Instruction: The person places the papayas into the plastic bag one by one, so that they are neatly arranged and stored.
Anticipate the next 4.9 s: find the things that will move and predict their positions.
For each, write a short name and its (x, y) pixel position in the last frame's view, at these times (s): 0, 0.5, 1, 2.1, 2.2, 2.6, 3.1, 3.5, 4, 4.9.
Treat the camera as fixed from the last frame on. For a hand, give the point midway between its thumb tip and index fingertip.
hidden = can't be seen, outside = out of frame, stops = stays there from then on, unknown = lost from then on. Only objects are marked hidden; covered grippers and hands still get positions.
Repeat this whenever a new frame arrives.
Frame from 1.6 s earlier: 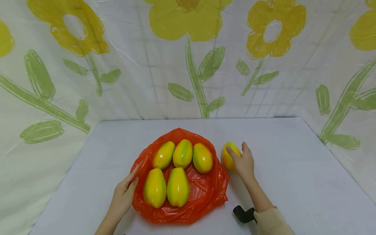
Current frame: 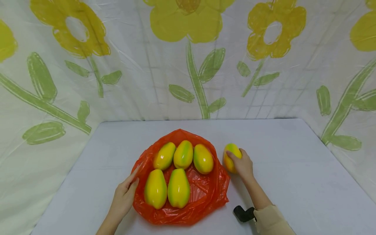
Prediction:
yellow-green papaya: (232, 158) (235, 158) (237, 157) (221, 163) (220, 164) (205, 176) (203, 187) (206, 191) (204, 186) (201, 185)
right hand: (231, 151) (235, 151) (237, 148) (220, 154) (218, 155) (203, 166) (200, 175) (203, 178) (202, 175) (196, 181)

